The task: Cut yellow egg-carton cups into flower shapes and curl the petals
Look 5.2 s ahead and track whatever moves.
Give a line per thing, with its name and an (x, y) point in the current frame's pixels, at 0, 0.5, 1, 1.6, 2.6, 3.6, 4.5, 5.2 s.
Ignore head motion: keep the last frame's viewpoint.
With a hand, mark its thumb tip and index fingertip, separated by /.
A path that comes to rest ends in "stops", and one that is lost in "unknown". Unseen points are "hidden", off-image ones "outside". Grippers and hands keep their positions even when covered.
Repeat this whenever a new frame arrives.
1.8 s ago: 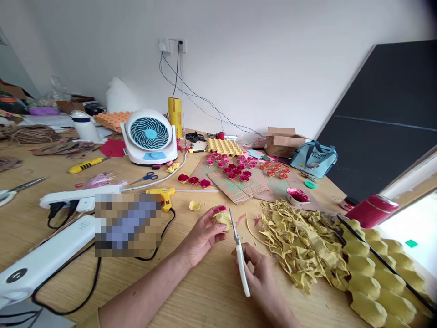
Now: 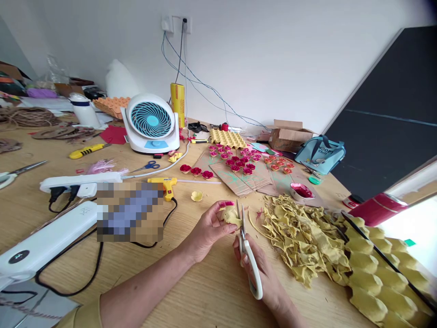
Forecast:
white-handled scissors: (246, 246) (245, 247) (248, 242) (265, 230) (262, 228) (251, 230) (255, 232) (263, 227)
yellow egg-carton cup: (231, 216) (229, 213) (230, 213) (240, 230) (234, 224) (235, 206) (240, 214) (237, 203)
left hand: (238, 227)/(232, 206) (235, 225)/(232, 201) (235, 225)/(234, 200) (250, 244)/(246, 220) (239, 232)/(240, 223) (233, 204)/(237, 206) (242, 210)/(246, 210) (237, 203)/(236, 190)
right hand: (243, 254)/(237, 257) (242, 257)/(239, 261) (240, 252)/(239, 254) (247, 243)/(250, 231) (250, 239)/(254, 231) (251, 238)/(239, 239) (272, 237)/(241, 250) (265, 232)/(248, 236)

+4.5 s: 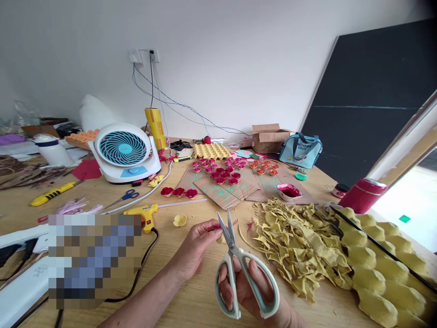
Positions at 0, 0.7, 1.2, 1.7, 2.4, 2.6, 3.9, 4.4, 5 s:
white-handled scissors: (236, 256) (248, 246) (233, 254) (232, 253) (234, 250) (235, 250) (235, 251) (234, 256) (234, 257)
yellow egg-carton cup: (222, 236) (216, 223) (215, 224) (216, 226) (219, 232) (221, 235) (226, 241) (226, 240) (221, 239)
left hand: (223, 231)/(228, 229) (216, 224)/(216, 209) (215, 223)/(214, 214) (214, 222)/(211, 219) (219, 228)/(215, 225) (221, 229)/(217, 226) (225, 236)/(223, 230) (225, 236)/(222, 230) (222, 236)/(217, 219)
right hand: (254, 258)/(223, 283) (248, 253)/(234, 259) (229, 267)/(233, 274) (230, 268)/(235, 273) (233, 267)/(237, 268) (233, 264)/(238, 267) (233, 267)/(238, 267) (235, 269)/(242, 276) (232, 270)/(241, 280)

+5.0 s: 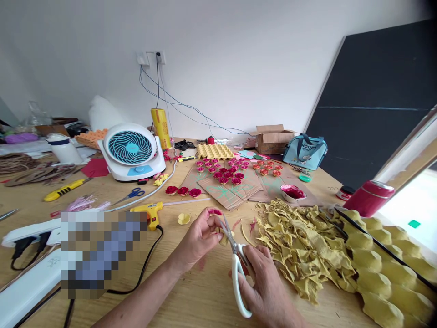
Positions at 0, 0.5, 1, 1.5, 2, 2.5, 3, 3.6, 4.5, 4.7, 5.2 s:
white-handled scissors: (237, 255) (239, 251) (248, 246) (247, 242) (261, 234) (262, 235) (254, 241) (239, 250) (240, 254) stops
yellow egg-carton cup: (225, 237) (223, 236) (223, 238) (229, 254) (236, 246) (239, 241) (229, 228) (221, 222) (222, 226) stops
left hand: (225, 234)/(221, 218) (223, 233)/(221, 212) (225, 235)/(224, 214) (230, 265)/(242, 229) (247, 272)/(245, 228) (243, 256)/(240, 229) (231, 236)/(225, 218) (224, 228)/(218, 214) (229, 235)/(223, 215) stops
right hand: (235, 268)/(244, 278) (234, 262)/(243, 274) (239, 254)/(239, 257) (235, 259)/(234, 245) (249, 246)/(247, 237) (246, 251)/(250, 239) (241, 260)/(243, 248) (237, 262)/(240, 269) (236, 268)/(231, 263) (238, 270)/(228, 260) (239, 270)/(235, 272)

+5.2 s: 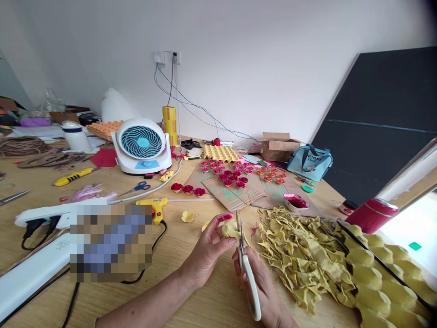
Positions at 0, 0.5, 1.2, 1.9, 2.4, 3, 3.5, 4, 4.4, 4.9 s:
white-handled scissors: (244, 257) (245, 257) (241, 257) (266, 242) (260, 246) (244, 251) stops
yellow egg-carton cup: (230, 230) (230, 227) (224, 224) (236, 238) (237, 249) (230, 232) (228, 231) (231, 235) (233, 241) (236, 242)
left hand: (236, 239)/(230, 219) (236, 239)/(231, 216) (233, 239)/(231, 211) (244, 253)/(240, 227) (241, 245)/(242, 229) (230, 229)/(227, 215) (228, 227)/(224, 213) (231, 234)/(229, 219) (236, 237)/(232, 221) (238, 240)/(234, 223)
right hand: (243, 271)/(237, 273) (242, 272)/(237, 275) (238, 269)/(238, 282) (247, 254)/(249, 242) (244, 260)/(247, 250) (241, 257)/(244, 270) (238, 262)/(243, 271) (239, 261)/(241, 266) (238, 263)/(240, 270) (239, 268)/(242, 265)

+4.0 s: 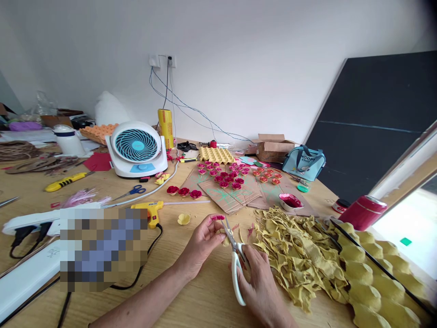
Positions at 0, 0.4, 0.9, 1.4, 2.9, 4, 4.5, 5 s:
white-handled scissors: (236, 254) (237, 256) (239, 255) (240, 256) (247, 248) (236, 257) stops
yellow egg-carton cup: (227, 237) (228, 242) (231, 244) (232, 245) (225, 240) (222, 239) stops
left hand: (227, 235)/(225, 220) (231, 238)/(228, 223) (233, 241)/(229, 224) (234, 242)/(230, 225) (225, 236)/(226, 214) stops
right hand: (235, 263)/(237, 268) (234, 265)/(236, 271) (235, 269)/(238, 266) (235, 270)/(238, 268) (240, 258)/(239, 263) (235, 268)/(240, 274) (236, 269)/(243, 277) (235, 270)/(246, 283)

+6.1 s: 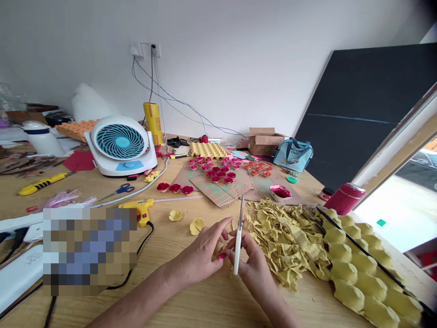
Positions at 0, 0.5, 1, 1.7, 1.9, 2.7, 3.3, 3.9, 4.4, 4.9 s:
white-handled scissors: (239, 234) (253, 229) (251, 230) (233, 243) (231, 245) (228, 246) (229, 247) stops
yellow egg-carton cup: (224, 248) (229, 239) (226, 235) (212, 220) (212, 220) (213, 222) stops
left hand: (220, 257)/(233, 220) (236, 256)/(231, 221) (230, 245)/(228, 222) (217, 225)/(213, 207) (217, 225)/(212, 208) (220, 229)/(214, 211) (222, 233)/(217, 213) stops
right hand: (228, 250)/(228, 244) (239, 241)/(240, 232) (235, 244)/(238, 237) (227, 251)/(227, 254) (226, 254)/(224, 255) (225, 258)/(218, 255) (227, 263)/(217, 249) (228, 263)/(219, 248) (228, 262)/(219, 256) (228, 262)/(221, 262)

